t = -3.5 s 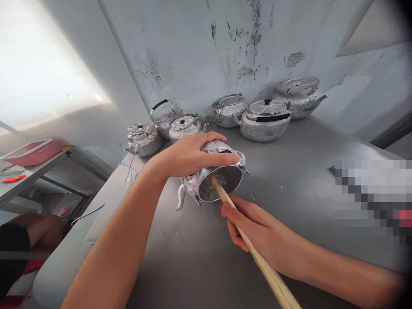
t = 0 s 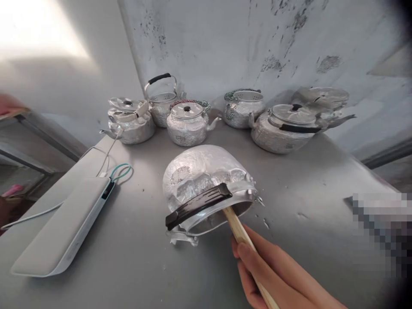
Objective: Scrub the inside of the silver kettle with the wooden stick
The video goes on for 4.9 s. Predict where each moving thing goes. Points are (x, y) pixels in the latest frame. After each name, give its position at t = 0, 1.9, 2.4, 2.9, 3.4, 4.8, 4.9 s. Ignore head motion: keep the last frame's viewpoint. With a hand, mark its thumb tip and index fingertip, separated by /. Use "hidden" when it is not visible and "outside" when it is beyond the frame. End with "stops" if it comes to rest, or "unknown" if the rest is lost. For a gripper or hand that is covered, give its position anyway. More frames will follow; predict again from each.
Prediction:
dented silver kettle with black handle: (207, 189) (207, 189) (213, 195) (212, 192) (211, 192) (214, 182) (214, 182)
hammer with wooden stick handle: hidden (256, 271) (257, 252) (258, 254) (265, 290) (257, 271) (259, 270)

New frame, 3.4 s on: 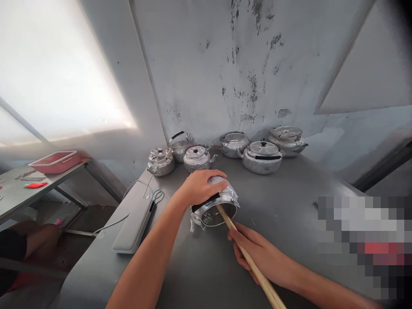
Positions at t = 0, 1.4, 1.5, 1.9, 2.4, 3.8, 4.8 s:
hammer with wooden stick handle: (245, 251) (241, 243) stops
left hand: (226, 182)/(228, 179) (232, 176)/(232, 181) stops

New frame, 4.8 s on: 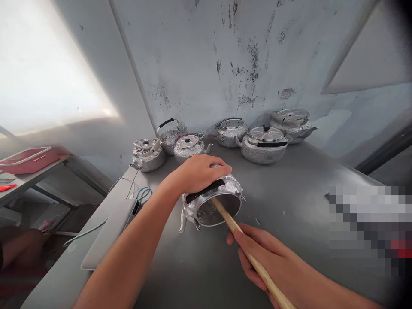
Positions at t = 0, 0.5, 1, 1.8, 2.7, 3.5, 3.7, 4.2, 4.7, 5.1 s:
left hand: (231, 168)/(230, 173) (232, 169)/(230, 174) (232, 168)/(229, 175) (231, 168)/(230, 174) (231, 168)/(230, 174) (231, 168)/(230, 174) (231, 167)/(229, 175) (235, 159)/(223, 173) (257, 187)/(236, 165) (259, 181)/(234, 164)
right hand: (235, 230)/(227, 247) (231, 230)/(239, 259) (234, 226)/(228, 243) (233, 230)/(227, 247) (234, 228)/(228, 248) (229, 230)/(241, 260) (231, 229)/(241, 257) (236, 229)/(229, 243) (234, 224)/(237, 251) (232, 225)/(235, 253)

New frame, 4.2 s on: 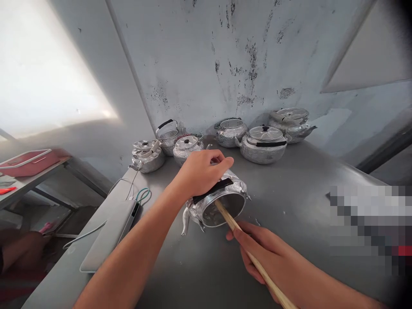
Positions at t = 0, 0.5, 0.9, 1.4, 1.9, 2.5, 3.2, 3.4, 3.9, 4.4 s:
left hand: (233, 159)/(222, 174) (256, 188)/(235, 166) (258, 182)/(233, 165) (243, 177)/(232, 165) (243, 177)/(231, 164) (245, 177)/(231, 165) (244, 177)/(231, 164) (243, 177)/(232, 165) (251, 177)/(232, 165) (252, 176)/(232, 165)
right hand: (236, 231)/(229, 245) (233, 225)/(237, 253) (231, 227)/(235, 255) (234, 225)/(228, 243) (235, 224)/(228, 243) (236, 224)/(229, 244) (236, 223)/(229, 243) (234, 225)/(235, 250) (231, 226)/(240, 257) (234, 226)/(239, 256)

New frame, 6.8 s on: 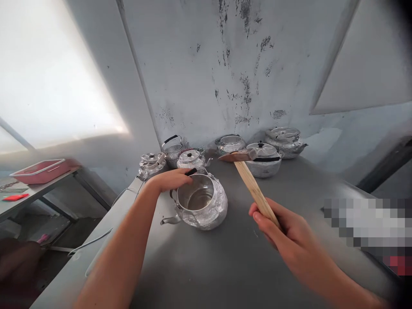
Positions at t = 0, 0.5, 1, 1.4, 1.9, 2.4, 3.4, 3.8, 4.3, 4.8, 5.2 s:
dented silver kettle with black handle: (209, 200) (206, 199) (212, 197) (216, 195) (215, 203) (212, 209) (195, 199) (193, 197) (212, 191) (207, 188) (204, 191)
hammer with wooden stick handle: (259, 199) (268, 207) (271, 208) (270, 213) (269, 217) (264, 224) stops
right hand: (251, 210)/(255, 226) (251, 204)/(249, 209) (248, 203)/(245, 196) (245, 203)/(244, 203) (240, 210)/(244, 203) (232, 221)/(240, 211) (236, 215)/(241, 213) (237, 215)/(241, 213) (240, 212)/(243, 213) (241, 214)/(242, 218) (243, 212)/(244, 217)

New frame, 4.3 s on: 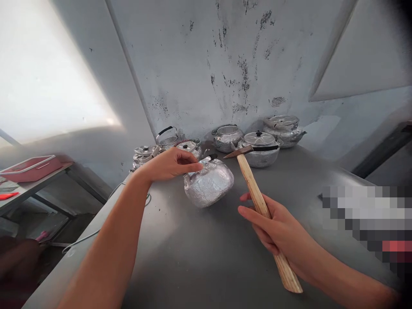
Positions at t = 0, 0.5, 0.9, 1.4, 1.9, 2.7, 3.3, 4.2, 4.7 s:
dented silver kettle with black handle: (209, 182) (203, 178) (200, 182) (201, 184) (201, 181) (201, 178) (210, 215) (220, 192) (221, 192)
hammer with wooden stick handle: (263, 212) (261, 213) (262, 212) (264, 210) (261, 212) (263, 211) (264, 207) (269, 203) (263, 208)
left hand: (206, 166)/(195, 175) (200, 154)/(182, 162) (206, 162)/(189, 171) (198, 152)/(198, 163) (195, 155)/(195, 162) (196, 146)/(195, 160) (221, 195)/(212, 196) (208, 172)/(196, 168) (210, 174)/(195, 176)
right hand: (237, 202)/(240, 203) (238, 204)/(240, 208) (240, 202)/(242, 207) (245, 199)/(246, 206) (243, 200)/(244, 208) (245, 200)/(246, 206) (247, 203)/(245, 206) (252, 203)/(250, 204) (248, 202)/(246, 206)

